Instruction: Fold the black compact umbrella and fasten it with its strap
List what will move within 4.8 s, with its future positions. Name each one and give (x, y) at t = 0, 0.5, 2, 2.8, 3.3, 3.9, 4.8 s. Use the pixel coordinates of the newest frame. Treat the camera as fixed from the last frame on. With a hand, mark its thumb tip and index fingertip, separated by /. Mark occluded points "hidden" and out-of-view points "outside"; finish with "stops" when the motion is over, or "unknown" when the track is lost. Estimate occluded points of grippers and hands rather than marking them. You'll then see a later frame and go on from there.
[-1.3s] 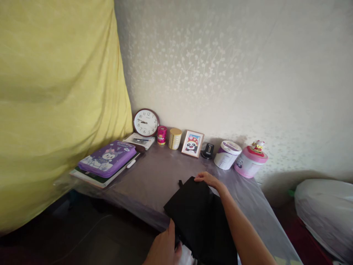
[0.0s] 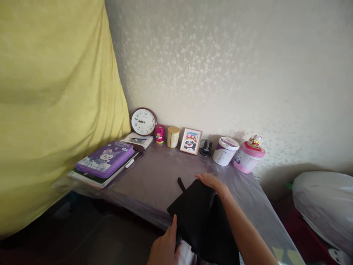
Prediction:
left hand: (177, 246)/(175, 216) (177, 244)/(173, 215) (177, 243)/(177, 217) (177, 243)/(183, 216) (178, 242)/(174, 213) (177, 244)/(184, 219) (176, 245)/(183, 219)
right hand: (196, 175)/(198, 182) (206, 187)/(201, 181) (225, 203)/(233, 196) (210, 188)/(214, 179) (195, 187)/(198, 178) (192, 197)/(188, 194) (193, 195)/(190, 195)

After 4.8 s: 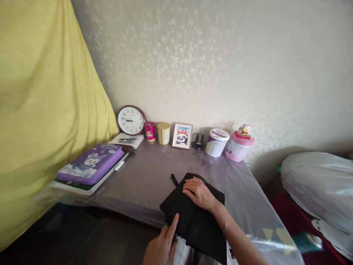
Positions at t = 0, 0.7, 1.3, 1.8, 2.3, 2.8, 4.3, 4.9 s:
left hand: (171, 241)/(177, 215) (172, 239)/(175, 214) (173, 239)/(171, 213) (173, 240)/(172, 214) (172, 238)/(166, 208) (173, 239)/(176, 214) (172, 237)/(172, 213) (172, 237)/(171, 214)
right hand: (185, 190)/(182, 190) (228, 197)/(225, 203) (214, 198)/(220, 210) (193, 182)/(196, 189) (186, 182)/(186, 184) (188, 195)/(184, 195) (195, 173)/(193, 176) (220, 212)/(219, 219)

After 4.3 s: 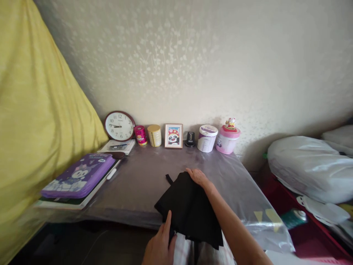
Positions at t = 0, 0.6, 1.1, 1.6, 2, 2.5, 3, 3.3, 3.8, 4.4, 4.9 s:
left hand: (171, 234)/(169, 211) (171, 234)/(169, 212) (172, 235)/(169, 212) (172, 235)/(170, 211) (171, 234)/(165, 212) (171, 234)/(176, 214) (171, 233)/(173, 211) stops
right hand: (188, 170)/(187, 173) (214, 203)/(215, 209) (203, 194)/(201, 197) unknown

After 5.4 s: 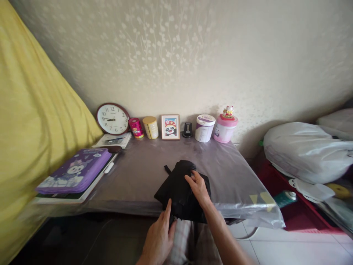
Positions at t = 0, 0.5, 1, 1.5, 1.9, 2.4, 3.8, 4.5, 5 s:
right hand: (186, 175)/(188, 170) (194, 178)/(190, 172) (184, 179)/(180, 171) (178, 168)/(175, 169) (181, 170)/(177, 167) (184, 164)/(181, 163) (209, 179)/(208, 177) (199, 173)/(198, 171) (187, 169)/(191, 164)

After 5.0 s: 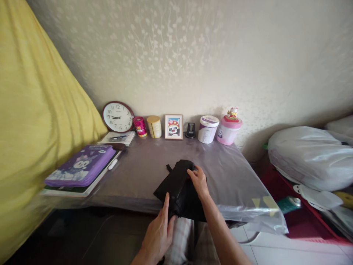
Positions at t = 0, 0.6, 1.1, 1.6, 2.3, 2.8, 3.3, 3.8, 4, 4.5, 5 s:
left hand: (172, 216)/(168, 195) (171, 216)/(177, 199) (171, 216)/(173, 197) (172, 216)/(173, 198) (172, 215)/(170, 195) (174, 212)/(167, 196) (174, 212)/(168, 196) (172, 215)/(167, 194) (171, 216)/(164, 194) (171, 217)/(172, 197) (170, 216)/(170, 197)
right hand: (189, 169)/(194, 165) (185, 175)/(186, 167) (190, 171)/(186, 166) (181, 174)/(177, 172) (210, 179)/(207, 179) (204, 176)/(204, 174) (202, 175)/(200, 177) (188, 168)/(189, 165) (184, 169)/(186, 163) (182, 180)/(178, 176) (188, 164)/(184, 161)

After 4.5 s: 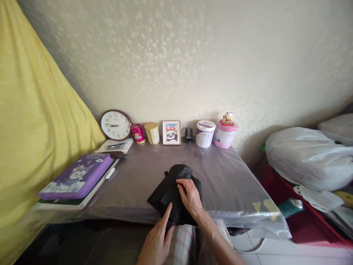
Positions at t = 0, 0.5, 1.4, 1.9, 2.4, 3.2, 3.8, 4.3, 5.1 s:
right hand: (180, 187)/(176, 183) (186, 170)/(182, 166) (207, 175)/(204, 176) unknown

